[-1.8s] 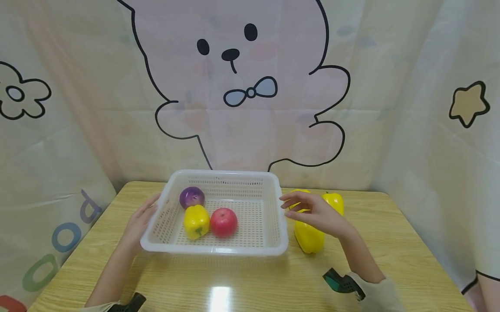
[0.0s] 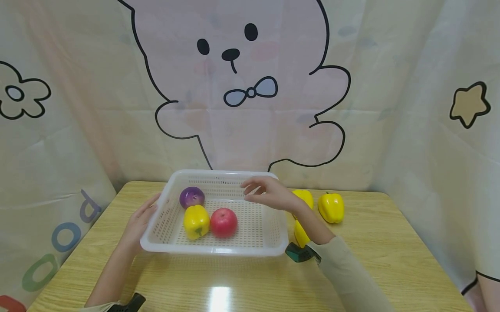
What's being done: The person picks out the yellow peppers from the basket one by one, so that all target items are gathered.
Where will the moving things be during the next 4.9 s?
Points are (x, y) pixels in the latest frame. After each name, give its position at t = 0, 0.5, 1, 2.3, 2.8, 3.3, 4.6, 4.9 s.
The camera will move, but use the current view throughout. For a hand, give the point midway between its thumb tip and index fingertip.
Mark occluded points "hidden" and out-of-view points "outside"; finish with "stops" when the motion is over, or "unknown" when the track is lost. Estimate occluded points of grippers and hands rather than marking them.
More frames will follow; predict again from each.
right hand: (246, 195) (236, 193) (224, 191) (202, 197) (198, 205) (196, 213) (197, 221) (197, 221)

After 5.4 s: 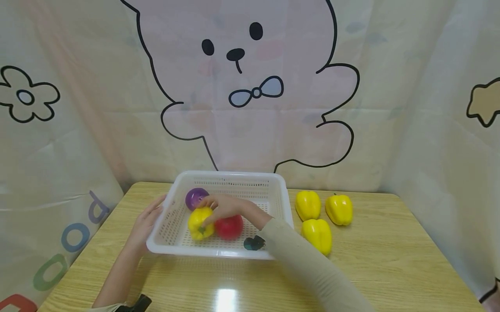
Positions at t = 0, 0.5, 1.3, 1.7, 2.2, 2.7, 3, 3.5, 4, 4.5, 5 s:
yellow bell pepper: (202, 224) (200, 218) (201, 210) (204, 207) (205, 205) (208, 206) (211, 206) (215, 206) (223, 205) (233, 206) (241, 207)
right hand: (202, 219) (199, 214) (200, 205) (203, 202) (204, 199) (207, 199) (210, 199) (215, 198) (225, 197) (235, 198) (245, 199)

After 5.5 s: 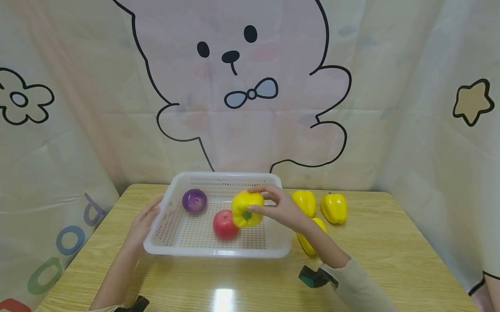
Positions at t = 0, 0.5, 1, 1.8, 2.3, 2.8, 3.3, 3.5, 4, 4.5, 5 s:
yellow bell pepper: (248, 209) (260, 210) (275, 213) (295, 217) (306, 220) (321, 221) (333, 222) (337, 223) (341, 224) (345, 227) (347, 232)
right hand: (252, 201) (265, 201) (280, 204) (301, 209) (314, 210) (328, 211) (342, 212) (346, 211) (350, 213) (353, 215) (356, 222)

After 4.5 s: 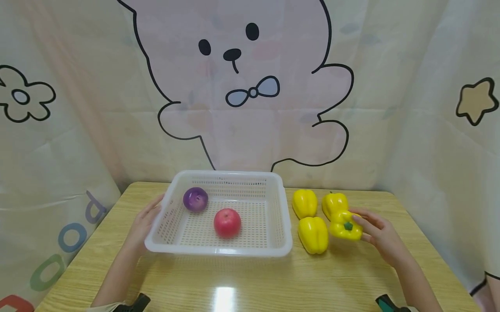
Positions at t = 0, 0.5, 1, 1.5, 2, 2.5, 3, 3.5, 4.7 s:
yellow bell pepper: (346, 226) (348, 232) (351, 239) (352, 241) (351, 243) (344, 240) (339, 240) (340, 240) (347, 237)
right hand: (355, 214) (358, 222) (363, 226) (365, 228) (364, 229) (364, 226) (353, 227) (350, 232) (357, 225)

